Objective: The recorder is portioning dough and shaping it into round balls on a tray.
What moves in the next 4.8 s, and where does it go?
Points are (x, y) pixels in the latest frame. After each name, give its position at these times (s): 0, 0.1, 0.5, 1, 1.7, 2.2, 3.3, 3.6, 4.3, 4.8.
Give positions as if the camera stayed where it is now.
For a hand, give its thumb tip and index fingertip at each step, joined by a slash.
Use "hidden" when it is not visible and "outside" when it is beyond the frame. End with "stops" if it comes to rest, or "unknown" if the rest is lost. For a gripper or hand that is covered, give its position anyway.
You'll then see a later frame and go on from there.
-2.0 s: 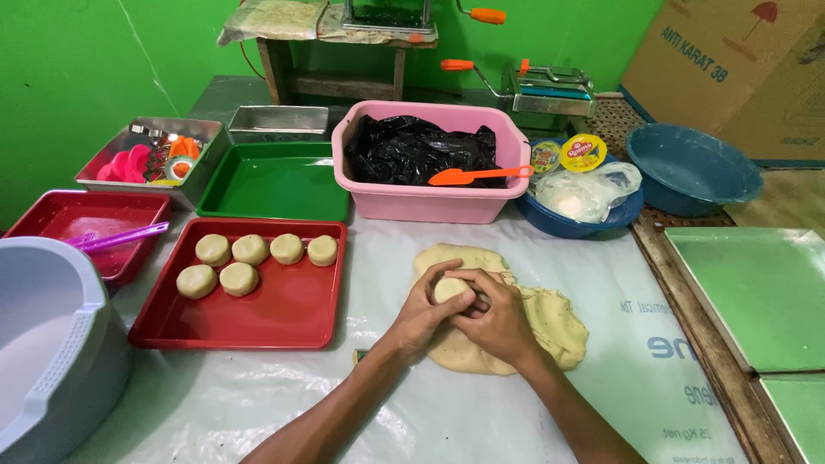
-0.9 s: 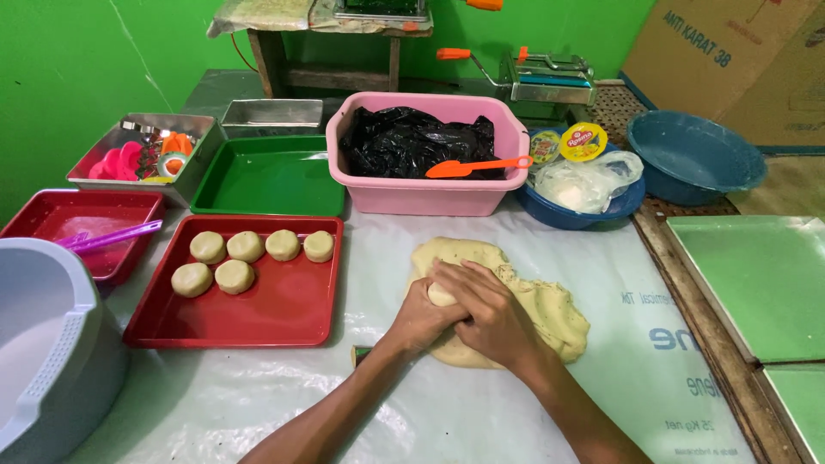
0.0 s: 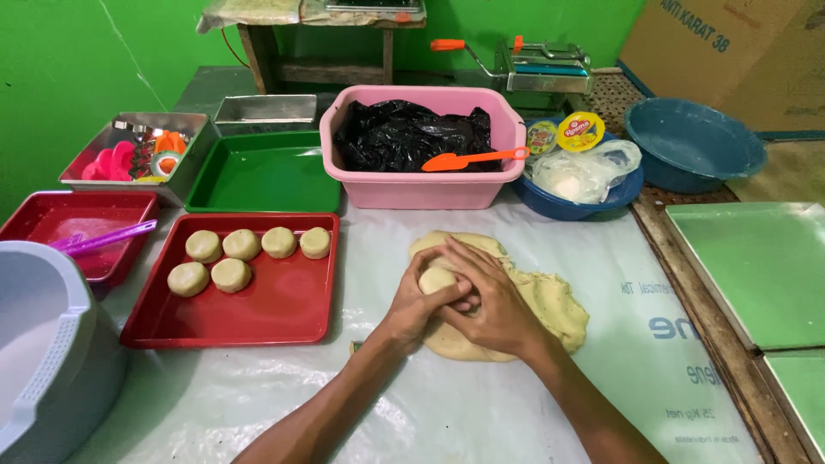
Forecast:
small round dough ball: (437, 281) (441, 287) (454, 276) (462, 289) (465, 295) (462, 297) (444, 286) (441, 286) (455, 271) (452, 282)
left hand: (467, 286)/(447, 250) (446, 266)/(444, 246) (457, 272)/(439, 240) (479, 303)/(458, 245) (468, 291)/(447, 248) (471, 293)/(453, 250) (477, 298)/(458, 251) (472, 305)/(457, 255) (455, 272)/(456, 251) (464, 274)/(460, 251)
right hand: (441, 308)/(439, 251) (430, 310)/(434, 268) (438, 299)/(455, 254) (446, 308)/(452, 275) (446, 304)/(438, 277) (444, 308)/(447, 289) (456, 286)/(435, 271) (448, 299)/(428, 276) (454, 284)/(444, 249) (436, 300)/(446, 264)

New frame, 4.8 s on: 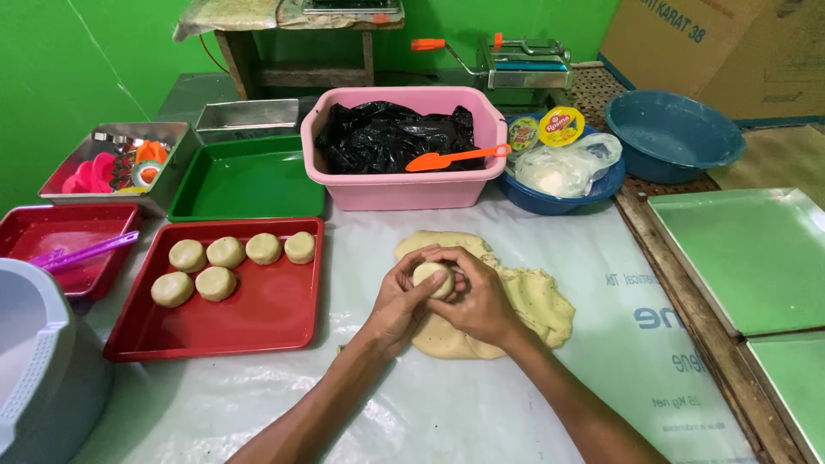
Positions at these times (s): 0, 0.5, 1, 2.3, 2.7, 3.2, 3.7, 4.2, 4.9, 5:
small round dough ball: (433, 280) (449, 286) (447, 286) (437, 275) (433, 277) (446, 284) (438, 281) (430, 276) (445, 285) (448, 285)
left hand: (444, 271)/(441, 248) (470, 302)/(440, 242) (451, 280)/(435, 242) (458, 289)/(436, 240) (441, 272)/(426, 242) (460, 298)/(438, 247) (467, 303)/(444, 245) (452, 282)/(436, 244) (455, 288)/(435, 246) (456, 290)/(436, 248)
right hand: (417, 299)/(426, 262) (428, 296)/(430, 277) (425, 300)/(425, 274) (438, 288)/(426, 258) (426, 295)/(429, 261) (432, 292)/(427, 271) (439, 294)/(427, 265) (431, 298)/(416, 255) (436, 296)/(430, 266) (437, 296)/(430, 275)

